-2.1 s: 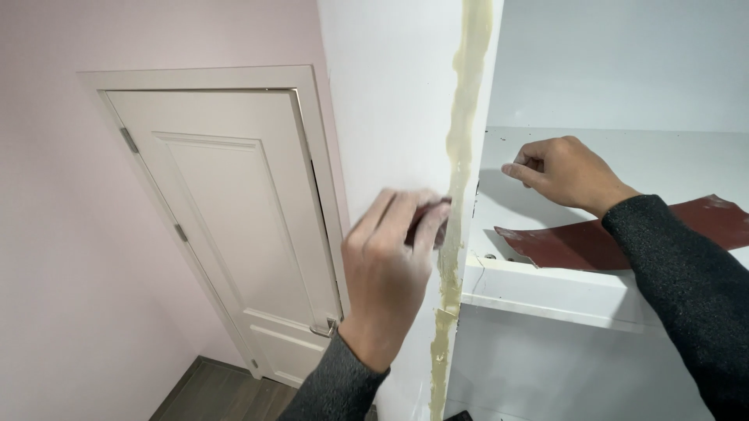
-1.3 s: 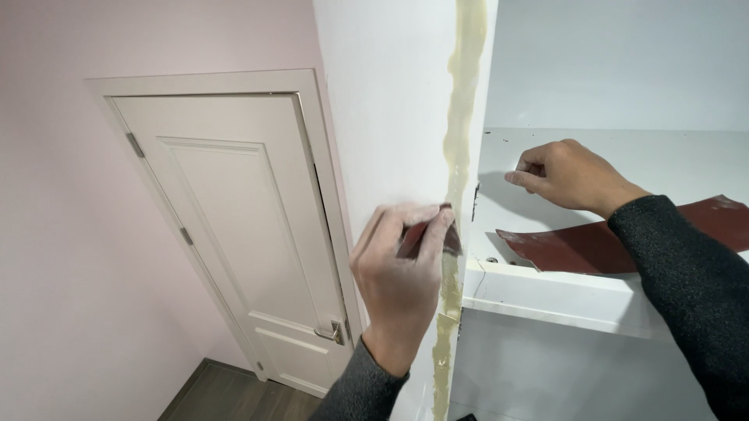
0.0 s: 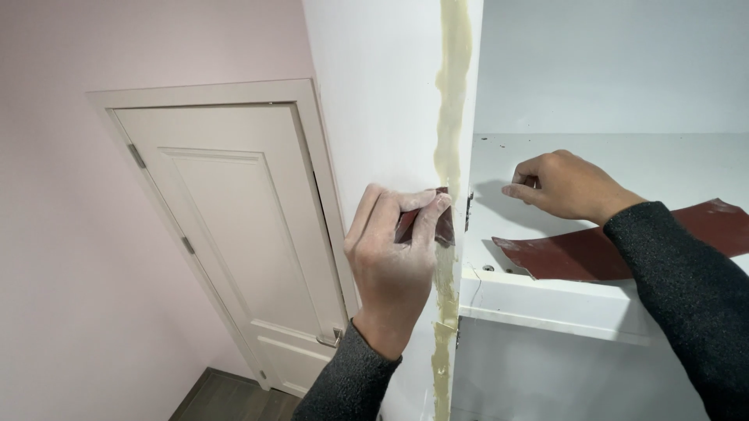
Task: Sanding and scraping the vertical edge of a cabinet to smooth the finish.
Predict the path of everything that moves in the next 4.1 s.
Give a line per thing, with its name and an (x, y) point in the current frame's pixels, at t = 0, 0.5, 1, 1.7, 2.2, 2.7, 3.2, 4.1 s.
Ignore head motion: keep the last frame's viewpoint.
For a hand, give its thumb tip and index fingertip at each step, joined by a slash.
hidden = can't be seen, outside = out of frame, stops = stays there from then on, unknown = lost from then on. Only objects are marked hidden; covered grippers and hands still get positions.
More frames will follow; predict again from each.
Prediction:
small folded piece of red sandpaper: (431, 221) (435, 260) (436, 220) (431, 236) (432, 230) (434, 248) (433, 238) (443, 263)
left hand: (437, 202)/(431, 217) (437, 232)/(430, 250) (439, 204)/(431, 221) (436, 208)/(426, 226) (437, 205)/(428, 222) (437, 215)/(428, 235) (440, 215)/(430, 236) (443, 236)/(434, 261)

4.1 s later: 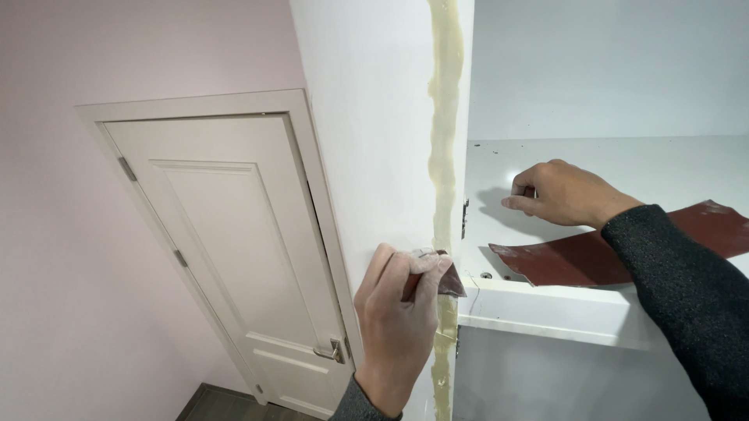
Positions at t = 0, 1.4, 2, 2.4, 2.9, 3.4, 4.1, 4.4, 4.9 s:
small folded piece of red sandpaper: (440, 278) (429, 243) (429, 262) (437, 246) (431, 282) (435, 251) (432, 278) (436, 277) (430, 228)
left hand: (439, 250)/(431, 277) (424, 218)/(423, 251) (431, 238)/(424, 265) (436, 228)/(425, 247) (433, 255)/(423, 273) (431, 226)/(419, 243) (434, 247)/(423, 270) (431, 242)/(423, 273) (431, 210)/(419, 244)
right hand: (505, 202)/(527, 216) (506, 207)/(523, 216) (506, 209)/(528, 220) (505, 211)/(528, 222) (508, 213)/(529, 223) stops

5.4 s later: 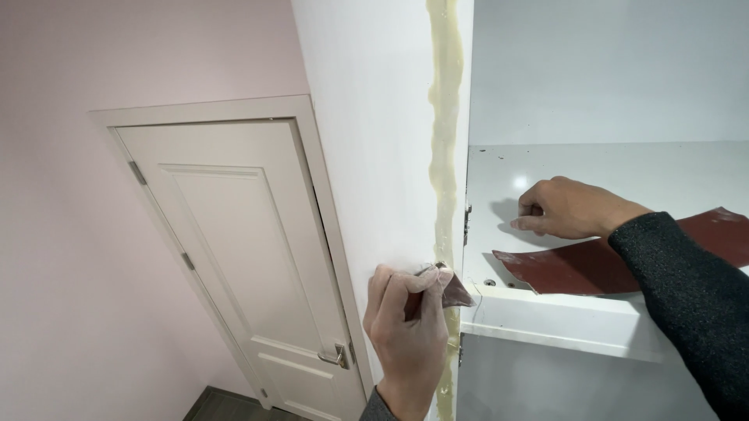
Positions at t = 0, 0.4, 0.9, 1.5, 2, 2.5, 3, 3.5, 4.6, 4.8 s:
small folded piece of red sandpaper: (446, 290) (438, 273) (438, 235) (429, 223) (432, 275) (434, 262) (407, 396) outside outside outside
left hand: (439, 257)/(428, 292) (433, 239)/(427, 266) (431, 212)/(424, 244) (419, 198)/(413, 246) (427, 238)/(417, 275) (440, 235)/(419, 265) (413, 382)/(404, 363) outside outside outside
right hand: (514, 224)/(534, 235) (513, 227)/(532, 236) (514, 230)/(533, 241) (513, 231)/(533, 241) (514, 223)/(533, 234) (513, 220)/(532, 233) (491, 250)/(491, 256) outside outside outside

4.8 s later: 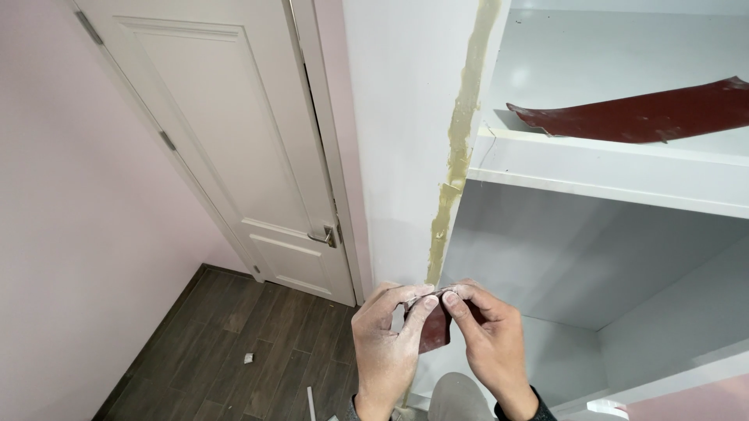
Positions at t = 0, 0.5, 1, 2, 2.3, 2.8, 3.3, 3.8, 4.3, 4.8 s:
small folded piece of red sandpaper: (434, 322) (428, 315) (442, 323) (471, 300) (476, 276) (519, 167) (531, 79) (533, 68) (507, 78) (524, 64)
left hand: (431, 297)/(431, 293) (427, 290)/(422, 287) (442, 315)/(445, 291) (452, 294)/(459, 294) (451, 266)/(456, 270) (481, 161)/(471, 140) (479, 176)/(472, 174) (465, 179)/(475, 172) stops
right hand: (448, 297)/(440, 309) (454, 292)/(433, 303) (448, 317)/(403, 301) (477, 305)/(468, 296) (473, 268)/(470, 268) (516, 132)/(519, 134) (523, 62)/(523, 68) (514, 51)/(530, 60) (498, 61)/(517, 59) (491, 59)/(527, 62)

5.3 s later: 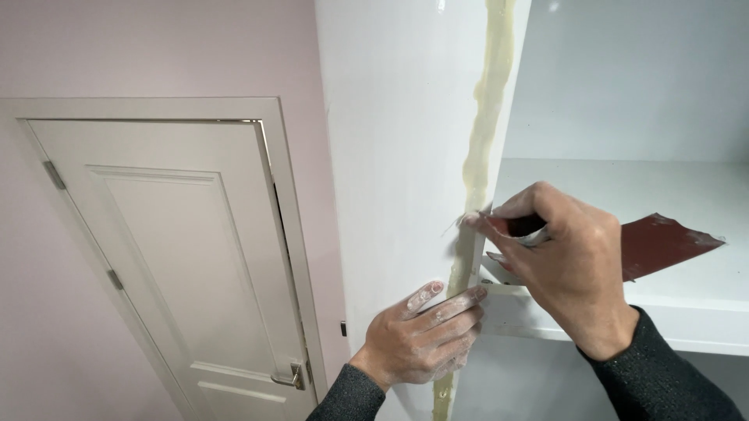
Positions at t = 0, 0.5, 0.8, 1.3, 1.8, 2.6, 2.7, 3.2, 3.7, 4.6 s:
small folded piece of red sandpaper: (515, 227) (507, 258) (499, 262) (499, 242) (510, 231) (493, 287) (502, 253) (494, 269) (503, 226) (492, 288)
right hand: (468, 230)/(498, 233) (475, 239)/(505, 254) (472, 245)/(496, 254) (465, 220)/(500, 239) (483, 216)/(505, 227) (473, 259)/(491, 273) (473, 229)/(496, 249) (466, 239)/(491, 257) (462, 215)/(497, 229) (469, 257)/(492, 277)

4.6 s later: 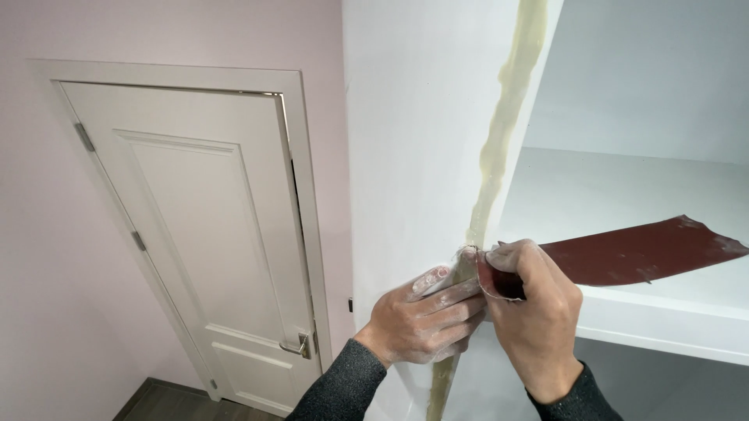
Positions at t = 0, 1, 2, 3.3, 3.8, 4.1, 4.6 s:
small folded piece of red sandpaper: (499, 278) (495, 271) (504, 257) (527, 208) (498, 272) (493, 273) (513, 204)
left hand: (472, 324)/(483, 313) (470, 325)/(480, 317) (471, 327)/(481, 318) (469, 326)/(477, 317) (472, 324)/(483, 315) (470, 323)/(480, 315) (462, 384)/(472, 367)
right hand: (478, 246)/(499, 268) (467, 240)/(495, 259) (479, 226)/(504, 244) (487, 194)/(522, 219) (480, 247)/(501, 267) (463, 245)/(499, 267) (478, 196)/(520, 225)

